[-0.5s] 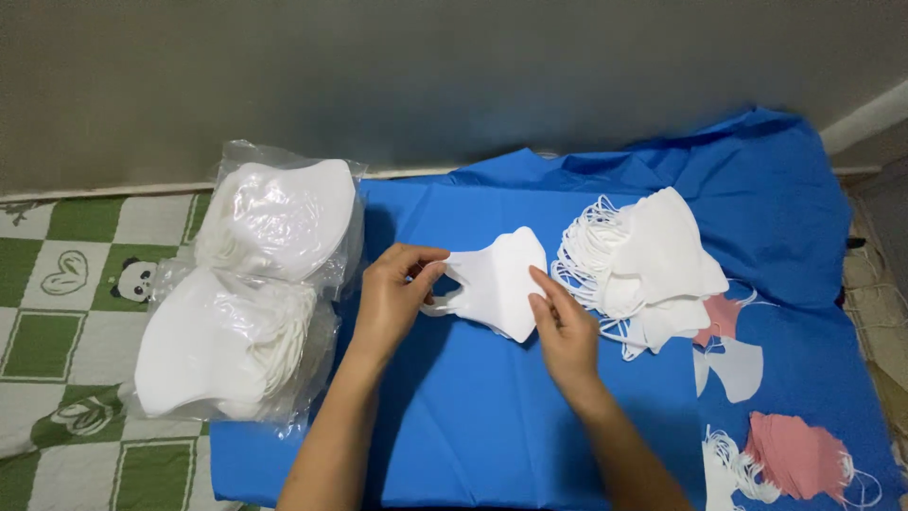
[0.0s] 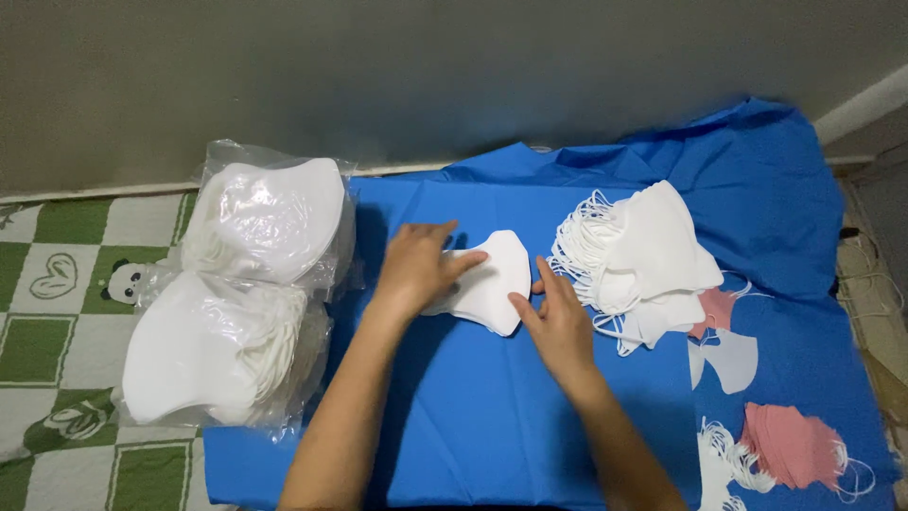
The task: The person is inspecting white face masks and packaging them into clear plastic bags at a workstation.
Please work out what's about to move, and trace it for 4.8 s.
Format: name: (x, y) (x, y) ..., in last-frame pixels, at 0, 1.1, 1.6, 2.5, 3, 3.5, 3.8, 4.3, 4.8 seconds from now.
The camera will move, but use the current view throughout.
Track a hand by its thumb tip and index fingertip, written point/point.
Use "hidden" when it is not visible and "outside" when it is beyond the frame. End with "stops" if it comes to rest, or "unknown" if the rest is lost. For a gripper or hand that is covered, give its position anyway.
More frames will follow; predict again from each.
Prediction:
small stack of white face masks: (484, 284) (492, 316) (496, 313) (489, 317) (495, 316) (499, 319) (491, 356) (497, 331) (503, 331)
left hand: (482, 259)/(453, 232) (492, 342)/(491, 281) (500, 342)/(494, 282) (494, 319)/(494, 300) (497, 335)/(494, 301) (499, 337)/(498, 299) (470, 369)/(464, 332) (447, 338)/(450, 311) (460, 333)/(448, 295)
right hand: (512, 294)/(541, 260) (504, 336)/(538, 278) (490, 356)/(543, 287) (479, 366)/(503, 291) (528, 354)/(553, 273) (502, 340)/(518, 288) (527, 336)/(525, 309) (528, 320)/(550, 283) (728, 492)/(781, 507)

